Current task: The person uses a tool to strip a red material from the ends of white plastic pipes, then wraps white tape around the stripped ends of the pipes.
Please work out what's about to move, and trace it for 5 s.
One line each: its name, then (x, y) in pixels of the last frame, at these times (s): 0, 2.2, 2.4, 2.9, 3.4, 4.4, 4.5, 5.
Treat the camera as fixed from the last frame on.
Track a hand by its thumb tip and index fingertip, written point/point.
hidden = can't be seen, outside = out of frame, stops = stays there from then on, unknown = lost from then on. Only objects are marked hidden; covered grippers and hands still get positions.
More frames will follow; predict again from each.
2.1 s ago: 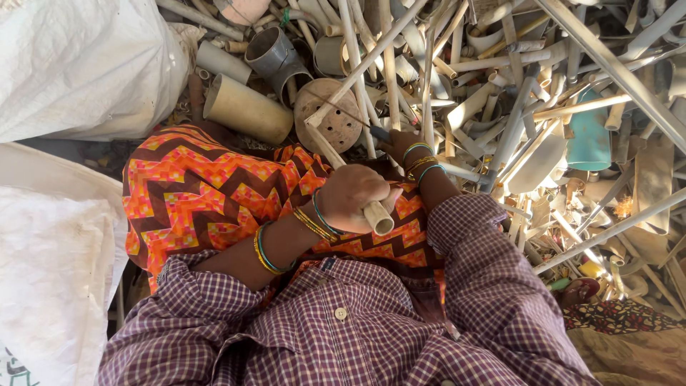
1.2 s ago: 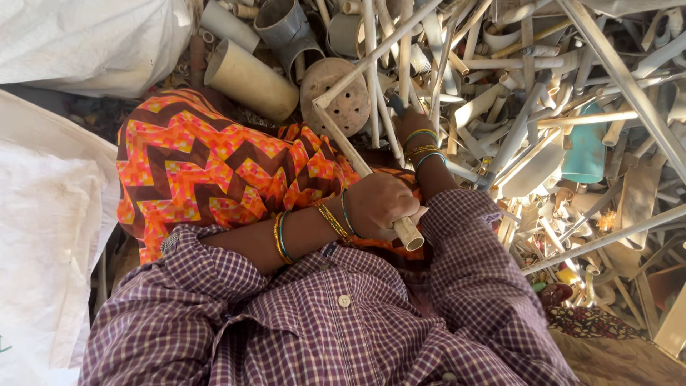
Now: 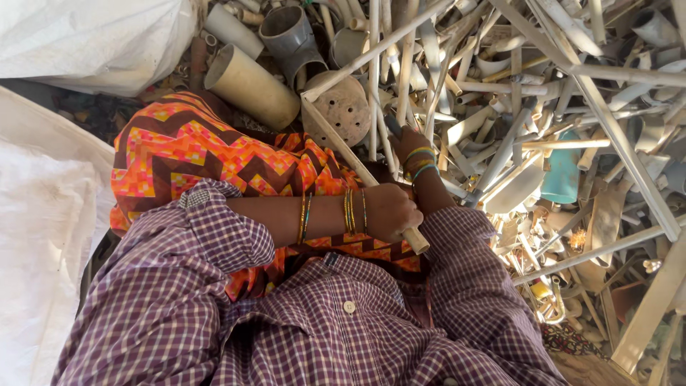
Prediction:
knife with red blade and blue handle: (389, 120) (431, 165) (392, 152) (415, 78) (380, 124) (414, 108) (375, 107) (408, 112)
bent white plastic pipe with split end: (307, 99) (486, 69) (465, 62) (460, 36) (462, 38) (447, 38) (449, 44) (461, 37)
left hand: (410, 235)/(404, 222) (434, 142)/(435, 66) (375, 156)/(385, 108) (339, 104)/(338, 80) (334, 98)/(337, 84) (320, 90)/(323, 92) (321, 89)/(323, 92) (343, 100)/(340, 96)
right hand: (390, 134)/(401, 132) (478, 100)/(479, 94) (430, 104)/(438, 84) (394, 132)/(410, 129) (380, 138)/(391, 133) (405, 133)/(413, 133) (406, 144)/(412, 142) (395, 137)/(404, 142)

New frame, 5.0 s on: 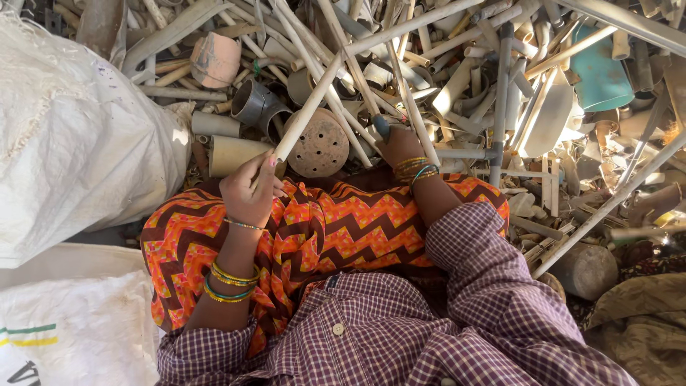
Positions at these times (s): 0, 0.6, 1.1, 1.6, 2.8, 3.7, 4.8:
knife with red blade and blue handle: (376, 116) (434, 60) (401, 66) (349, 43) (353, 98) (363, 129) (371, 100)
bent white plastic pipe with split end: (344, 53) (303, 79) (291, 108) (235, 142) (280, 129) (287, 129) (278, 135)
left hand: (271, 158)/(274, 153) (196, 236)/(194, 216) (138, 312)/(123, 277) (241, 212)/(199, 158) (271, 133)/(283, 123) (283, 134)/(291, 120) (276, 142)/(278, 125)
right hand: (375, 144)/(387, 143) (400, 96)/(407, 77) (385, 65)/(421, 32) (363, 84)/(380, 46) (351, 151)/(366, 134) (351, 148)/(363, 145) (350, 162)/(359, 166)

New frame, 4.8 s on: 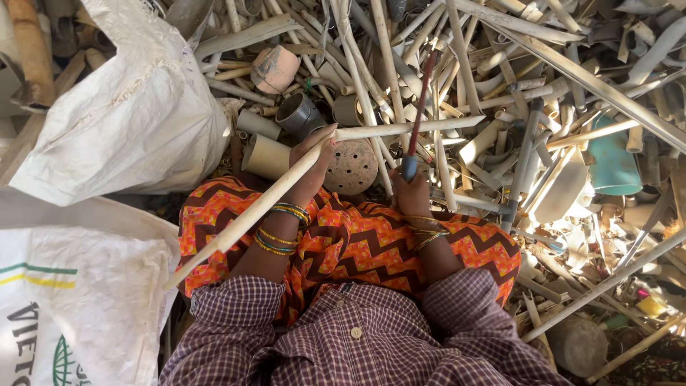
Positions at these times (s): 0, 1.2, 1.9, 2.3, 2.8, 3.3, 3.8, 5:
knife with red blade and blue handle: (417, 127) (395, 129) (417, 164) (377, 151) (402, 170) (424, 169) (557, 133) (534, 96)
bent white plastic pipe with split end: (334, 135) (344, 135) (346, 150) (348, 141) (339, 142) (319, 134) (312, 132) (297, 143)
left hand: (332, 141)/(335, 126) (342, 146)/(343, 130) (346, 152)/(343, 135) (346, 152)/(342, 136) (336, 147)/(334, 133) (312, 134)/(317, 129) (302, 132)/(309, 128) (294, 141)/(301, 137)
right hand: (384, 177)/(390, 184) (381, 176)/(386, 179) (416, 198)/(435, 194) (396, 205)/(412, 201) (399, 201)/(417, 196) (411, 186)/(429, 173) (477, 175)/(480, 173) (471, 126)/(470, 126)

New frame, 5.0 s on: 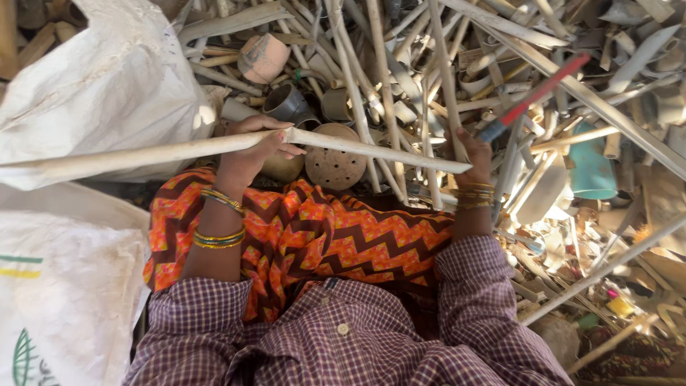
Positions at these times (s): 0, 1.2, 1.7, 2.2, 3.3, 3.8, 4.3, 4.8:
knife with red blade and blue handle: (525, 104) hidden hidden (409, 128) (394, 128) (393, 122) (387, 131) (386, 143)
bent white plastic pipe with red-marked end: hidden hidden hidden hidden (331, 19) outside outside outside
right hand: (462, 130)/(461, 130) (276, 118)/(276, 118) (345, 152)/(344, 155) (394, 177)/(399, 185) (406, 156)/(412, 141) (405, 153)/(411, 134) (397, 170)/(406, 157) (392, 175)/(400, 163)

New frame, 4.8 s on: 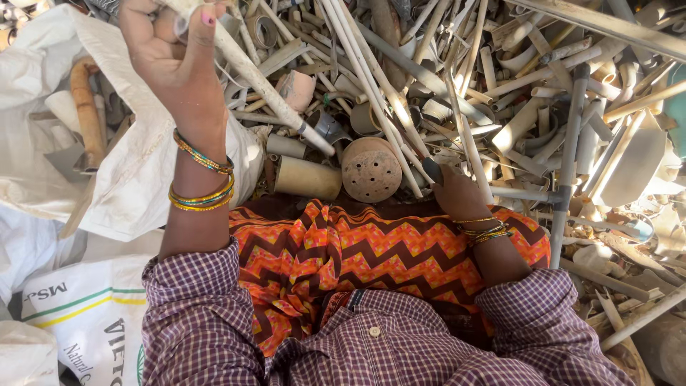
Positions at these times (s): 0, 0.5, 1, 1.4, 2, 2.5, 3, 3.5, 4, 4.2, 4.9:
knife with red blade and blue handle: (420, 155) (482, 95) outside outside (370, 133) (309, 189) (344, 176) (356, 169) (357, 159) (418, 142) (406, 138)
bent white plastic pipe with red-marked end: (198, 16) (353, 131) (429, 176) (402, 75) (359, 154) (372, 136) (381, 133) (390, 136) (390, 136) (383, 136) (376, 140)
left hand: (210, 14)/outside (355, 149)/(344, 138) (424, 172)/(419, 169) (393, 82)/(395, 30) (331, 203)/(315, 187) (280, 201)/(245, 179) (272, 200)/(272, 208) (264, 198)/(267, 212) (261, 195)/(266, 208) (260, 197)/(260, 194) (302, 216)/(289, 204)
right hand: (434, 186)/(441, 172) (454, 156)/(460, 156) outside (491, 142)/(504, 123) (368, 171)/(372, 152) (354, 222)/(355, 198) (375, 220)/(380, 204) (382, 206)/(390, 195) (393, 191)/(400, 184) (433, 173)/(445, 167) (431, 204)/(427, 193)

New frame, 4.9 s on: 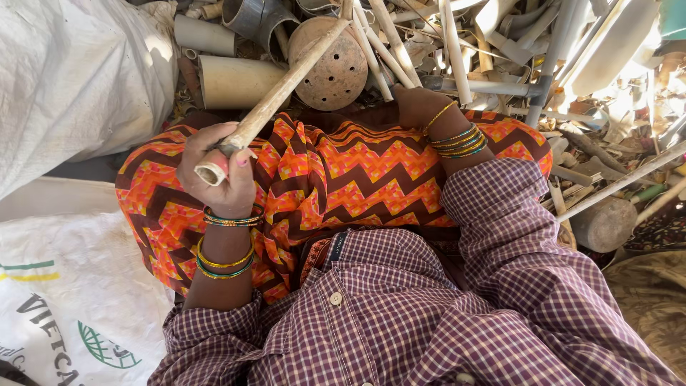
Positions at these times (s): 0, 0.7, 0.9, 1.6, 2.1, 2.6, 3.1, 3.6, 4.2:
knife with red blade and blue handle: (381, 20) (367, 16) (344, 33) outside outside stops
bent white plastic pipe with red-marked end: (343, 24) (327, 36) (295, 78) (270, 82) (290, 52) (312, 30) (323, 30) (323, 23) (335, 21)
left hand: (246, 146)/(225, 129) (238, 143)/(227, 137) (276, 151)/(255, 152) (283, 148)/(254, 124) (275, 141)/(246, 120) (286, 159)/(272, 146) (262, 143)/(247, 117) (246, 158)/(238, 140) (266, 162)/(263, 153)
right hand: (406, 110)/(401, 97) (409, 67)/(411, 67) (391, 65)/(391, 54) (7, 63)/outside (277, 137)/(264, 113) (267, 178)/(256, 167) (270, 183)/(269, 176) (261, 184)/(257, 171) (276, 153)/(257, 119)

